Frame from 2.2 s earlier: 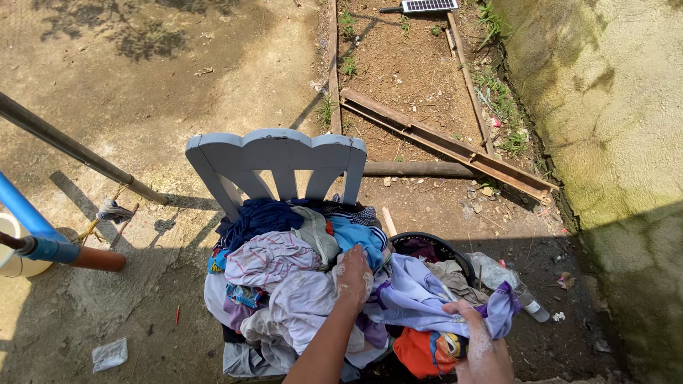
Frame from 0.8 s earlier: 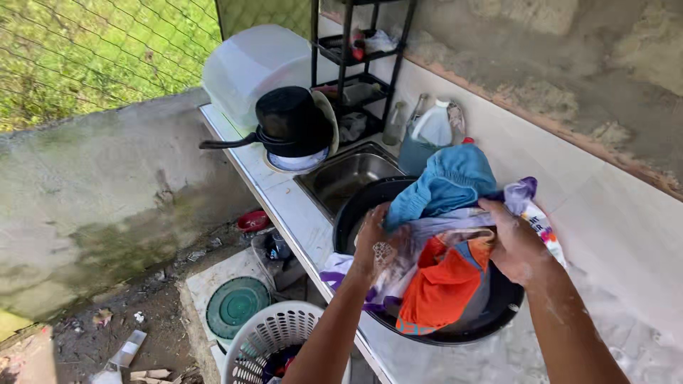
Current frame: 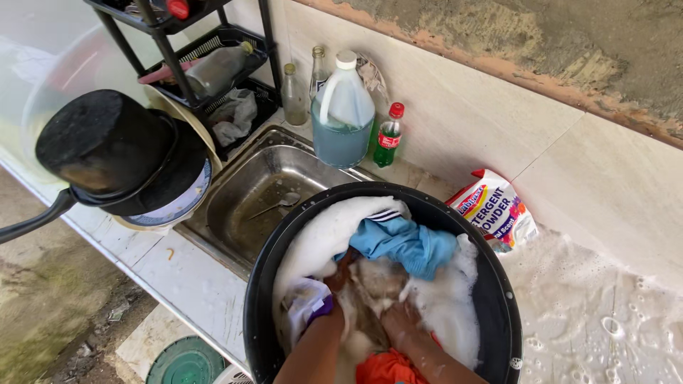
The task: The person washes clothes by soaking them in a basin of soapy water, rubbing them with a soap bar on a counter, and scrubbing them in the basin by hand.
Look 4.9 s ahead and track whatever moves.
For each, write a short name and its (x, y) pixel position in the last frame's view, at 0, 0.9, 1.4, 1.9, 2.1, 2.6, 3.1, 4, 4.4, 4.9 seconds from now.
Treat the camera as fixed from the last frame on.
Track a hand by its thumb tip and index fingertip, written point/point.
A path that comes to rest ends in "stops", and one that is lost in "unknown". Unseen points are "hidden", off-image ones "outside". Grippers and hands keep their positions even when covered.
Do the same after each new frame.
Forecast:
orange-red printed underwear: (393, 368) (464, 354) (434, 314) (475, 336) (488, 349) (470, 302) (560, 340) outside outside outside
lavender garment with purple trim: (307, 302) (386, 340) stops
left hand: (366, 276)/(358, 252) (443, 322)/(431, 287) (423, 319)/(415, 304) (503, 334)/(489, 320) (484, 320)/(479, 310) (483, 253)/(476, 278) (584, 322)/(592, 320) (669, 383)/outside (617, 377)/(643, 350) (641, 349)/(654, 344)
right hand: (375, 316)/(385, 288) (464, 297)/(467, 285) (443, 327)/(442, 319) (501, 302)/(481, 299) (515, 323)/(484, 308) (528, 292)/(535, 285) (587, 318)/(567, 308) outside outside outside

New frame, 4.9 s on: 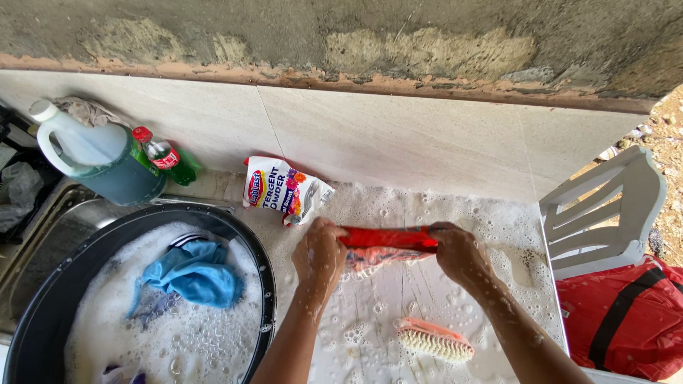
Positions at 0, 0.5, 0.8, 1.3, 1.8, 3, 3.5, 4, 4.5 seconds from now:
orange-red printed underwear: (386, 243) (385, 209) (366, 255) (365, 302) (350, 322) (361, 318) (366, 311) (366, 299) (366, 294)
salmon-pink scrub brush: (435, 340) (435, 340) (419, 328) (430, 272) (385, 290) (396, 279) (346, 301) (345, 313) (350, 308)
left hand: (338, 247)/(344, 236) (326, 197)/(343, 190) (324, 287)/(328, 282) (358, 360)/(353, 344) (345, 348)/(319, 325) outside/(312, 309) outside/(310, 311) (361, 383)/(314, 305) (349, 371)/(310, 294)
right hand: (444, 243)/(421, 236) (445, 228)/(428, 223) (413, 336)/(407, 303) (420, 288)/(445, 272) (380, 297)/(374, 289) (416, 291)/(378, 286) (369, 297)/(338, 293) (378, 313)/(335, 315) (354, 335)/(339, 314)

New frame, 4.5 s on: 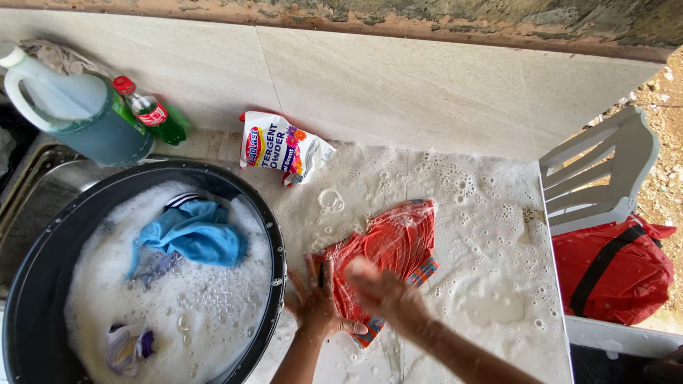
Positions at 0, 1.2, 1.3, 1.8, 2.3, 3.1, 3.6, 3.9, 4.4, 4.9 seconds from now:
orange-red printed underwear: (379, 262) (385, 266) (384, 269) (384, 266) (386, 269) (386, 273) (380, 266) (377, 256) (386, 274) (410, 257)
salmon-pink scrub brush: (365, 275) (386, 290) (434, 249) (388, 274) (360, 296) (444, 221) (435, 198) (356, 291) (518, 273) (499, 329)
left hand: (362, 335)/(322, 262) (370, 340)/(328, 257) (366, 344)/(329, 261) (366, 337)/(327, 256) (360, 317)/(329, 252) (361, 340)/(323, 259) (362, 340)/(323, 257) (360, 334)/(325, 253) (366, 358)/(342, 274) (398, 291)/(401, 271)
right hand: (368, 302)/(354, 282) (380, 316)/(370, 294) (414, 274)/(406, 252) (392, 292)/(374, 284) (358, 322)/(348, 312) (433, 234)/(428, 215) (456, 200)/(421, 190) (361, 317)/(353, 301) (499, 280)/(507, 265) (475, 317)/(480, 301)

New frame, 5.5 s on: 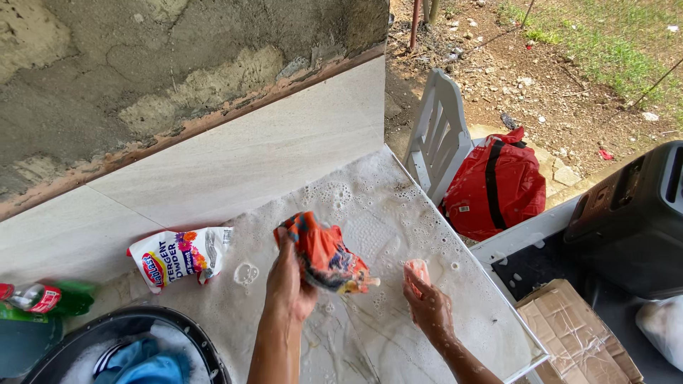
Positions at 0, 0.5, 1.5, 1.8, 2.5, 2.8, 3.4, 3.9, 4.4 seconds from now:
orange-red printed underwear: (322, 254) (325, 319) (309, 332) (307, 328) (301, 323) (302, 262) (306, 313) (300, 320) (298, 319)
salmon-pink scrub brush: (417, 277) (379, 281) (336, 283) (311, 297) (294, 277) (289, 256) (323, 292) (275, 258) (260, 259)
left hand: (281, 234)/(311, 225) (303, 364)/(278, 363) outside/(256, 353) outside/(254, 345) outside/(250, 338) outside/(250, 338) (302, 346)/(273, 328) (311, 367)/(275, 353) (308, 363)/(271, 349)
right hand: (404, 287)/(407, 268) (370, 295)/(369, 274) (333, 308)/(317, 298) (318, 325)/(309, 316) (297, 292)/(286, 291) (287, 284)/(281, 274) (320, 314)/(312, 302) (277, 277)/(267, 284) (267, 273)/(260, 270)

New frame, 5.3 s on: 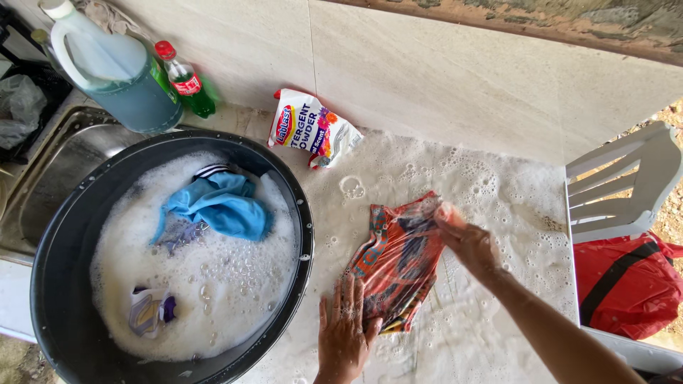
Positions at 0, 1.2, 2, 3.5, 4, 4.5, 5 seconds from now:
orange-red printed underwear: (399, 261) (394, 263) (388, 257) (381, 283) (375, 287) (367, 269) (374, 266)
salmon-pink scrub brush: (449, 220) (367, 310) (413, 191) (458, 272) (423, 238) (374, 248) (348, 291)
left hand: (379, 321)/(355, 282) (376, 326)/(359, 292) (384, 315)/(359, 278) (344, 292)/(334, 292) (325, 298)/(324, 294) (331, 297)/(329, 292) (333, 299)/(327, 293)
right hand: (466, 235)/(433, 231) (403, 287)/(379, 289) (407, 210)/(403, 195) (438, 278)/(443, 262) (406, 252)/(404, 237) (369, 274)/(363, 259) (359, 295)/(351, 285)

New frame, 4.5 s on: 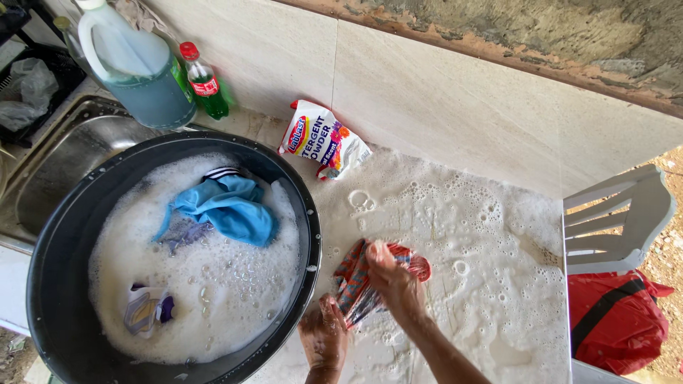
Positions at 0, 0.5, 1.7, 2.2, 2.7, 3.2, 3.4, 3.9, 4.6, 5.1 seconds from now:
orange-red printed underwear: (371, 279) (378, 277) (366, 268) (383, 280) (378, 277) (197, 320) (202, 322) (196, 327) (191, 275) (180, 317)
salmon-pink scrub brush: (380, 259) (352, 300) (363, 273) (469, 238) (474, 238) stops
left hand: (333, 304)/(332, 300) (334, 307)/(329, 300) (335, 310)/(328, 297) (355, 298)/(347, 286) (374, 295)/(345, 259) (249, 252)/(230, 280) (172, 235)/(166, 254) (182, 246)/(167, 257) (183, 310)/(196, 297) (176, 260)/(177, 276)
right hand: (371, 285)/(367, 269) (361, 305)/(355, 294) (360, 301)/(355, 289) (432, 269)/(436, 242) (394, 264)/(393, 262) (230, 258)/(223, 260) (210, 254)/(204, 256) (193, 263)/(190, 262) (223, 251)/(221, 250) (196, 266)/(204, 256)

